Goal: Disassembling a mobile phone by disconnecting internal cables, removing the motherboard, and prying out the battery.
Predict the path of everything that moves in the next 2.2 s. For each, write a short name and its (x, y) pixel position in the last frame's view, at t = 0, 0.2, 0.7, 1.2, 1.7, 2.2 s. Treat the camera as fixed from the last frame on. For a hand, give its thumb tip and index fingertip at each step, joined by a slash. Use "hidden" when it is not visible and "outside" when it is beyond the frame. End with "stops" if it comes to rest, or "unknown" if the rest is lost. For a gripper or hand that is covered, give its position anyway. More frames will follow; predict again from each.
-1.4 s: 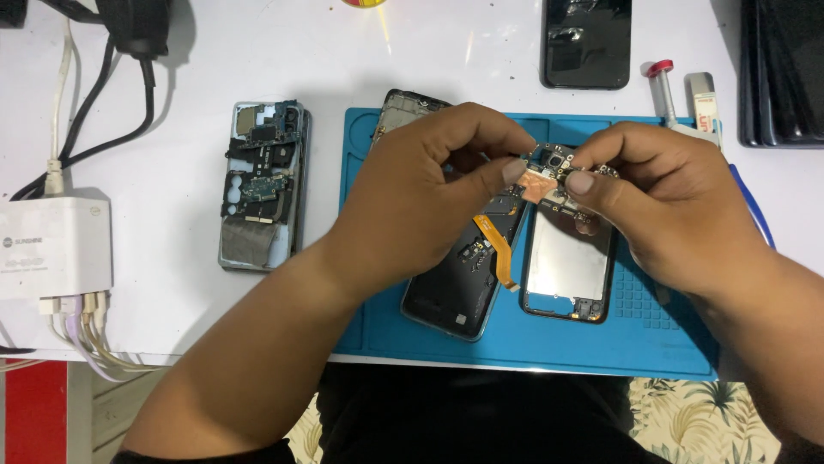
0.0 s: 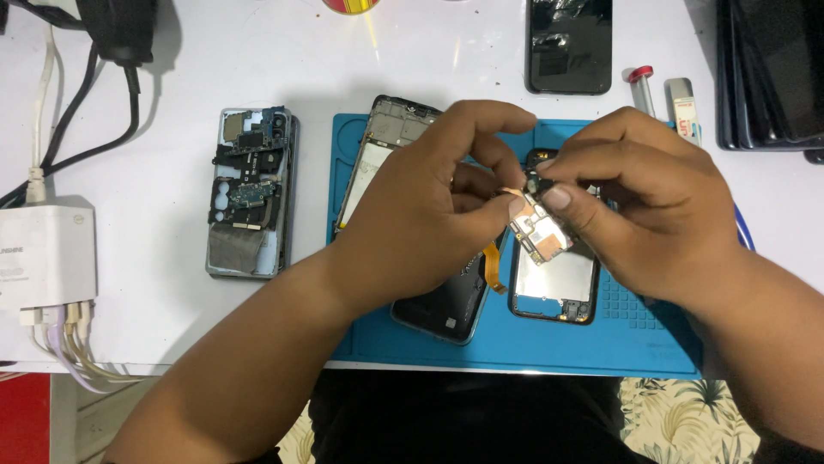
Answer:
left hand: (524, 201)/(530, 126) (517, 203)/(518, 124) (516, 203)/(508, 138) stops
right hand: (545, 194)/(546, 170) (548, 186)/(542, 163) (535, 203)/(533, 182) stops

